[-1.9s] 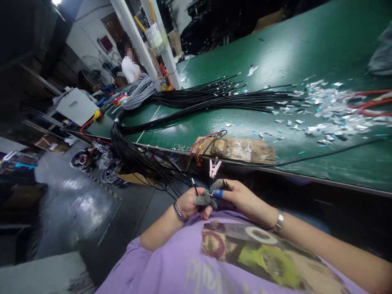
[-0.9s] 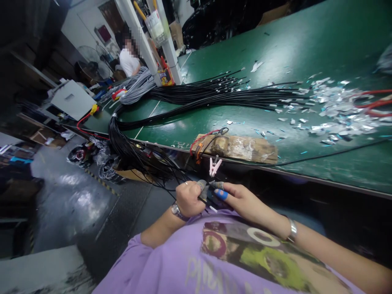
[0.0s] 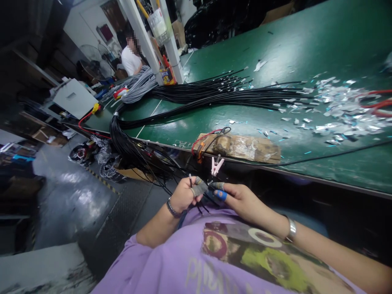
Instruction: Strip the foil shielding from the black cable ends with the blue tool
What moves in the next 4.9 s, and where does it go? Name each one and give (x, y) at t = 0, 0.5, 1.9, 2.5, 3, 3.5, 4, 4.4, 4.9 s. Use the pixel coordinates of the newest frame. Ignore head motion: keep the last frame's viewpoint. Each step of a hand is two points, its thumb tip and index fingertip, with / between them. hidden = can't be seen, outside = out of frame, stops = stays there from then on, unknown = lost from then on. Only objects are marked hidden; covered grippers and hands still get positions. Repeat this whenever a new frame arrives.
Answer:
black cable ends with foil tips: (201, 193) (200, 192) (207, 202) (206, 200) (203, 193) (207, 196) (205, 200) (207, 199) (193, 193)
left hand: (211, 184)/(202, 191) (209, 185)/(203, 191) (205, 201)/(206, 204) (212, 200)/(208, 204) (210, 189)/(204, 193) (211, 195)/(210, 199) (218, 201)/(206, 203) (220, 202)/(207, 202) (202, 188)/(200, 193)
right hand: (212, 190)/(209, 197) (212, 191)/(211, 194) (227, 191)/(227, 197) (225, 192)/(223, 198) (215, 195)/(216, 191) (215, 192)/(215, 186) (226, 192)/(216, 189) (223, 196)/(216, 190) (229, 192)/(219, 197)

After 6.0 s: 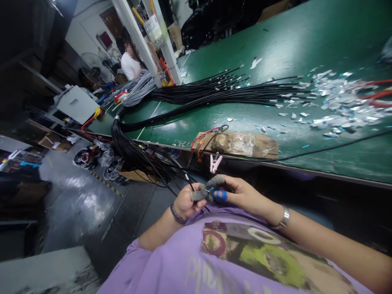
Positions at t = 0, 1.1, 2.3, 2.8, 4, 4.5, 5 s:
black cable ends with foil tips: (200, 194) (206, 198) (209, 198) (208, 196) (214, 194) stops
left hand: (206, 192)/(205, 195) (219, 198)/(211, 204) (222, 196)/(213, 199) (219, 193)/(213, 203) (220, 191)/(220, 193) (218, 194)/(217, 198) (217, 197)/(214, 200)
right hand: (212, 192)/(211, 190) (215, 190)/(218, 192) (218, 189)/(226, 195) (225, 194)/(226, 198) (229, 181)/(225, 189) (222, 184)/(222, 189) (220, 182)/(224, 191)

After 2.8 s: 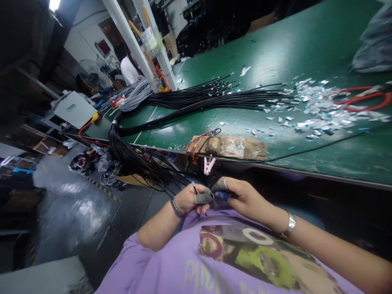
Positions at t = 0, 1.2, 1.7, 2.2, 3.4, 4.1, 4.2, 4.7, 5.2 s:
black cable ends with foil tips: (203, 198) (209, 196) (209, 198) (209, 198) (211, 206) (203, 192) (197, 192) stops
left hand: (213, 195)/(208, 205) (214, 192)/(215, 195) (213, 196)/(212, 200) (213, 199)/(210, 202) (215, 205)/(212, 209) (209, 188)/(208, 191) (204, 182)/(203, 189) (201, 183)/(198, 190) (203, 184)/(200, 193)
right hand: (219, 195)/(220, 199) (222, 182)/(219, 191) (216, 185)/(217, 191) (214, 184)/(218, 192) (222, 194)/(221, 194) (210, 187)/(212, 183) (211, 186)/(210, 183) (214, 188)/(212, 192) (213, 190)/(217, 199)

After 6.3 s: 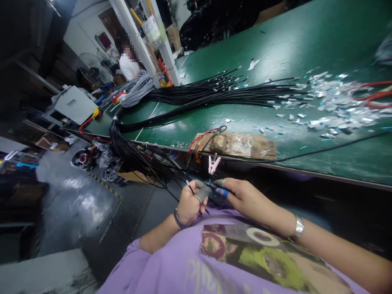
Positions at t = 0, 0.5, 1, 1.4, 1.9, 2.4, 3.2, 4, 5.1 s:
black cable ends with foil tips: (200, 192) (197, 191) (200, 193) (201, 193) (203, 193) (199, 191) (201, 197) (203, 199) (200, 197)
left hand: (211, 185)/(204, 192) (203, 185)/(200, 189) (209, 186)/(203, 191) (213, 188)/(205, 190) (213, 190)/(207, 191) (206, 184)/(202, 189) (214, 194)/(209, 198) (213, 199)/(211, 202) (208, 195)/(206, 196)
right hand: (217, 188)/(222, 199) (218, 188)/(219, 196) (219, 191)/(218, 197) (217, 191)/(216, 199) (220, 190)/(223, 201) (220, 189)/(223, 200) (207, 197)/(218, 193) (213, 197)/(211, 185) (213, 186)/(216, 192)

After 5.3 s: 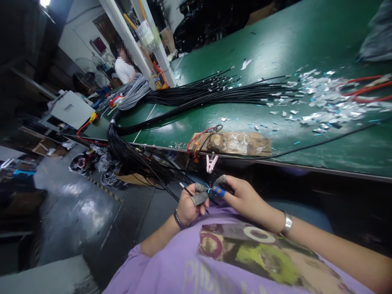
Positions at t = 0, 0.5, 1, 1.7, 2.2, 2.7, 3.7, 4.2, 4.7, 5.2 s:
right hand: (215, 188)/(218, 193) (222, 194)/(216, 191) (216, 187)/(222, 192) (219, 190)/(219, 195) (228, 188)/(221, 189) (222, 187)/(218, 192) (217, 186)/(217, 192) (221, 190)/(214, 185) (214, 185)/(218, 189) (227, 180)/(227, 185)

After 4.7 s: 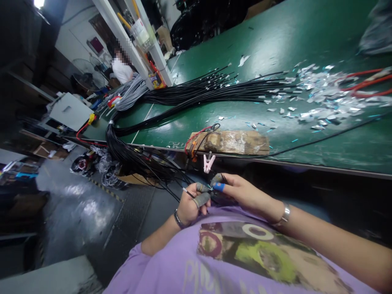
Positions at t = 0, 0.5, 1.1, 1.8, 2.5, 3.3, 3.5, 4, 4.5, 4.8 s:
left hand: (211, 194)/(206, 195) (212, 190)/(205, 193) (212, 194)/(205, 198) (208, 192)/(205, 194) (206, 188)/(202, 189) (204, 193)/(201, 188) (204, 193)/(201, 188) (205, 185)/(201, 191) (209, 192)/(205, 195) (211, 194)/(207, 195)
right hand: (211, 185)/(216, 188) (225, 180)/(225, 185) (211, 187)/(213, 191) (211, 184)/(215, 190) (210, 192)/(207, 199) (210, 194)/(210, 200) (209, 194)/(211, 201) (211, 192)/(213, 200) (211, 183)/(215, 189) (208, 190)/(214, 190)

